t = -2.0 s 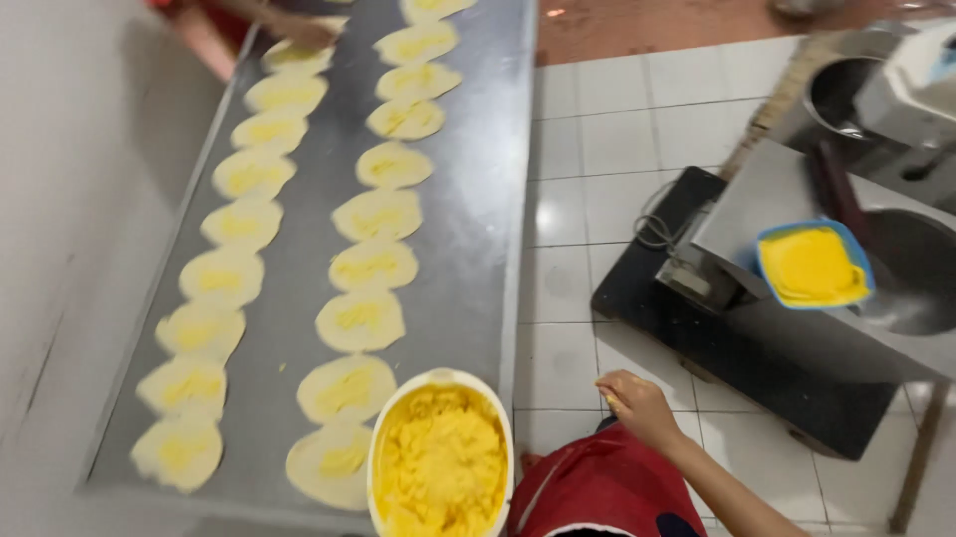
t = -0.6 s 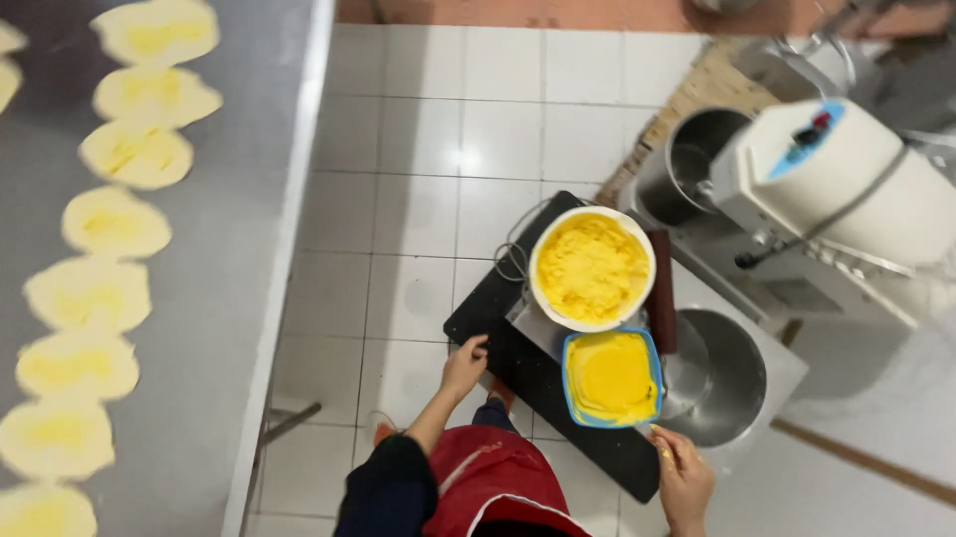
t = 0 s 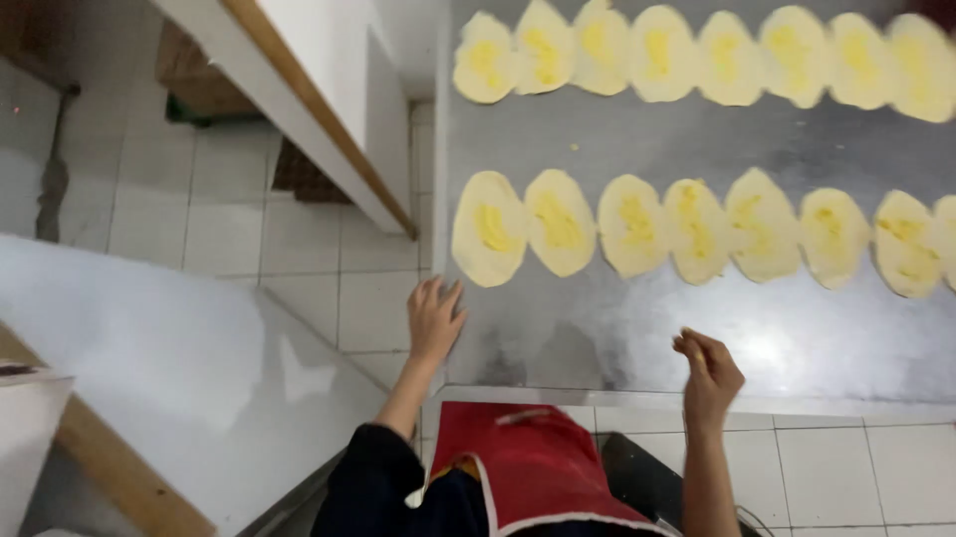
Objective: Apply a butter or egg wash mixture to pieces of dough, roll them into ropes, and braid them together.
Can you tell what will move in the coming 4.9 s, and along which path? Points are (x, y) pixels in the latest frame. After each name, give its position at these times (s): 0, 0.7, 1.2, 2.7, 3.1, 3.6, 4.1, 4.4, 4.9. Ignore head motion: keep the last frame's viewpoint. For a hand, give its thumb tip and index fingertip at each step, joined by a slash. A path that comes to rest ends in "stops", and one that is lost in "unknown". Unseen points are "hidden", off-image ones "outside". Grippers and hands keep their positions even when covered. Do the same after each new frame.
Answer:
buttered dough piece: (488, 227) (460, 199) (469, 189) (482, 223) (483, 244) stops
buttered dough piece: (560, 221) (560, 221) (560, 221) (560, 221) (552, 219) (600, 357) (579, 349) (587, 288) (565, 273)
left hand: (466, 308)/(460, 282) (477, 281)/(475, 275) (477, 269)/(472, 266) (499, 292)/(503, 278) (562, 284)/(559, 273) (585, 252)/(595, 242) (617, 376)/(621, 365) (579, 258)/(581, 258) (572, 247)/(571, 247)
right hand: (688, 344)/(685, 334) (500, 187)/(489, 190) (490, 268)/(479, 246) (516, 314)/(519, 289) (582, 298)/(589, 267) (577, 387)/(571, 366) (568, 401)/(570, 393) (554, 354)/(562, 324) (578, 279)/(592, 253)

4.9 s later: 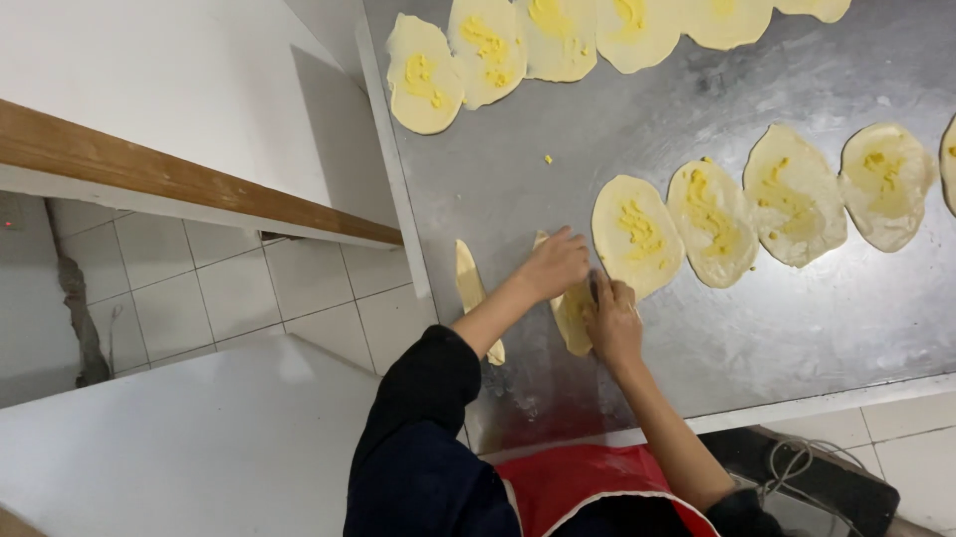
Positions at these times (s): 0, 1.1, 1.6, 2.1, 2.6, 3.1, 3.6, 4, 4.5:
buttered dough piece: (571, 306) (553, 273) stops
buttered dough piece: (636, 236) (630, 238) (667, 261) (681, 281) (690, 279) (674, 256) (743, 260) stops
buttered dough piece: (713, 222) (713, 222) (713, 222) (713, 222) (713, 222) (713, 222) (706, 221) (726, 229) (760, 250)
left hand: (573, 268)/(572, 267) (630, 295)/(629, 286) (652, 251)/(648, 246) (647, 210)/(649, 205) (638, 233)/(640, 227) (619, 236)/(619, 199) (717, 287)/(712, 281) (693, 237)/(694, 233) (712, 191)/(717, 185)
right hand: (586, 306)/(596, 275) (655, 334)/(667, 311) (660, 352)/(657, 324) (689, 277)/(693, 260) (655, 245)/(654, 227) (637, 306)/(656, 274) (774, 308)/(781, 286) (747, 304)/(738, 283) (763, 314)/(767, 311)

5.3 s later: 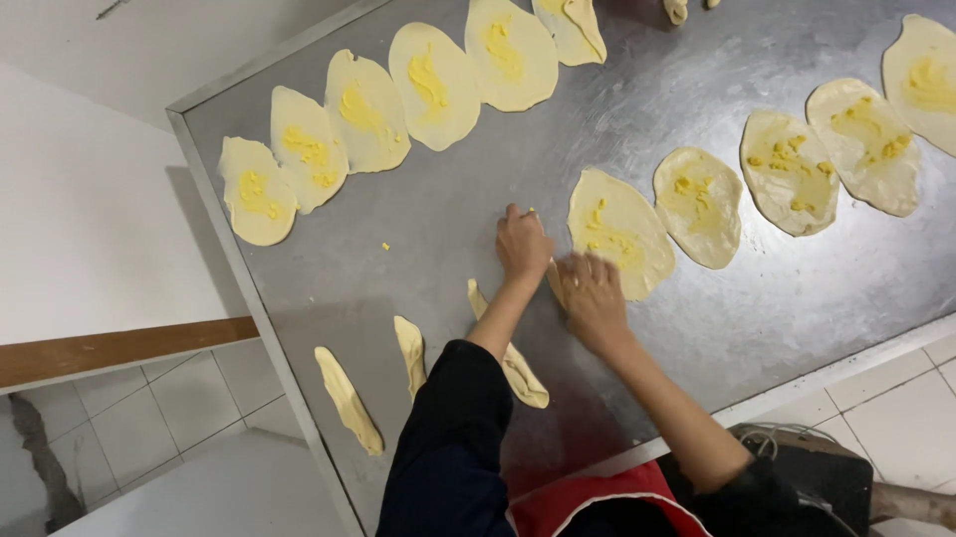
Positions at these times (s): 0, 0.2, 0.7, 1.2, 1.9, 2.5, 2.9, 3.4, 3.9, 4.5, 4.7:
buttered dough piece: (620, 233) (620, 233) (616, 227) (608, 237) (636, 279) (602, 250) (610, 257) (616, 247) stops
buttered dough piece: (698, 206) (698, 206) (698, 206) (698, 206) (698, 206) (698, 206) (687, 205) (706, 202) (740, 255) (729, 250) (705, 205)
left hand: (537, 228)/(533, 227) (534, 226)/(534, 219) (626, 288)/(624, 283) (614, 265)/(607, 258) (611, 229)/(613, 231) (626, 284)/(637, 262) (653, 319)/(653, 294) (710, 270)/(704, 257) (699, 191)/(709, 176) (683, 201)/(693, 198) (659, 211)/(666, 207)
right hand: (568, 303)/(564, 276) (568, 311)/(569, 297) (674, 313)/(675, 302) (661, 306)/(654, 292) (645, 270)/(653, 232) (618, 328)/(643, 293) (705, 263)/(717, 260) (732, 273)/(724, 258) (759, 369)/(763, 339) (746, 246)/(746, 228) (718, 276)/(745, 234)

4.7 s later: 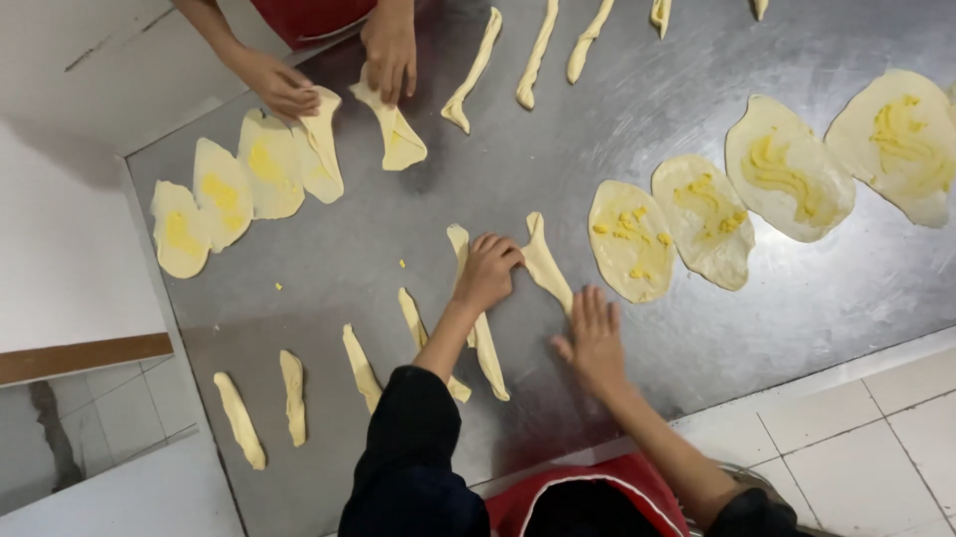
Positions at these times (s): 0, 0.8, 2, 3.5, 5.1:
buttered dough piece: (547, 268) (549, 287) stops
buttered dough piece: (630, 240) (624, 238) (636, 273) (654, 253) (654, 253)
buttered dough piece: (702, 219) (702, 219) (702, 219) (766, 253) (910, 183)
buttered dough piece: (787, 169) (787, 169) (787, 169) (787, 169) (857, 197)
left hand: (519, 267)/(526, 264) (635, 287)/(630, 286) (633, 269)/(635, 235) (693, 190)/(692, 192) (823, 185)/(803, 183)
right hand: (566, 333)/(587, 296) (654, 295)/(651, 280) (631, 314)/(633, 294) (753, 277)/(751, 255) (883, 333)/(864, 304)

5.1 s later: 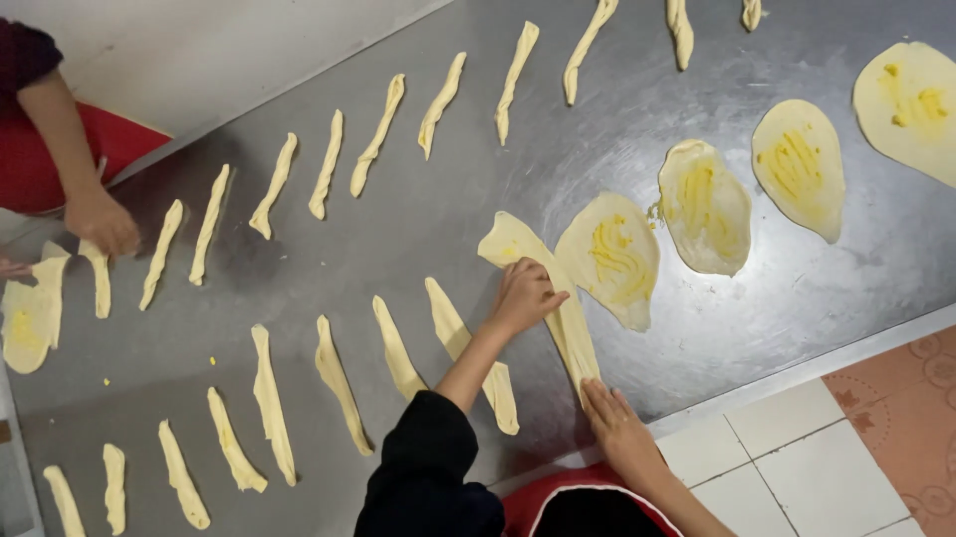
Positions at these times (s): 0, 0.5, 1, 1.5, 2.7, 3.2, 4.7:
buttered dough piece: (560, 306) (555, 307) (532, 297) stops
buttered dough piece: (609, 257) (609, 257) (609, 257) (609, 257) (636, 271) (641, 295) (611, 257)
buttered dough piece: (705, 206) (705, 206) (705, 206) (705, 206) (705, 206) (705, 206) (751, 258)
left hand: (561, 285)/(550, 280) (544, 259)/(552, 258) (513, 292)/(515, 278) (600, 324)/(603, 312) (653, 270)/(641, 258) (619, 237)/(624, 236) (728, 176)/(732, 167)
right hand: (601, 421)/(584, 396) (578, 312)/(575, 289) (560, 357)/(550, 331) (616, 368)/(617, 348) (649, 380)/(645, 354) (680, 336)/(686, 314) (771, 377)/(780, 337)

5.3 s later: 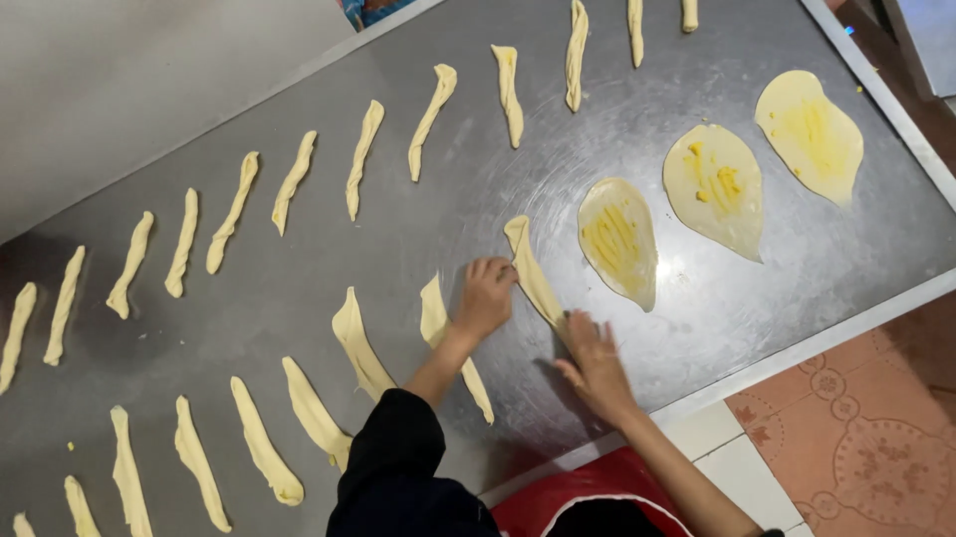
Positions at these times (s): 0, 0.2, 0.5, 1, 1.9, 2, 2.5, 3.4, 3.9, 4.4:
buttered dough piece: (538, 286) (552, 304) (544, 296) stops
buttered dough piece: (618, 240) (623, 240) (619, 237) (638, 256) (645, 281) (649, 259) stops
buttered dough piece: (713, 186) (713, 186) (713, 186) (713, 186) (713, 186) (714, 188) (729, 186) (778, 218) (770, 188) (770, 188)
left hand: (508, 290)/(516, 285) (589, 325)/(595, 316) (638, 306)/(636, 300) (593, 258)/(603, 251) (625, 245)/(637, 238) (673, 256)/(682, 248) (732, 254)/(725, 249) (697, 183)/(702, 183) (803, 209)/(802, 194) (810, 177)/(807, 180)
right hand: (564, 358)/(584, 314) (641, 319)/(663, 300) (652, 303)/(655, 296) (688, 343)/(675, 321) (713, 290)/(752, 264) (737, 270)/(760, 255) (759, 237)/(749, 216) (774, 226)/(773, 204) (835, 214)/(848, 210) (850, 174)/(841, 162)

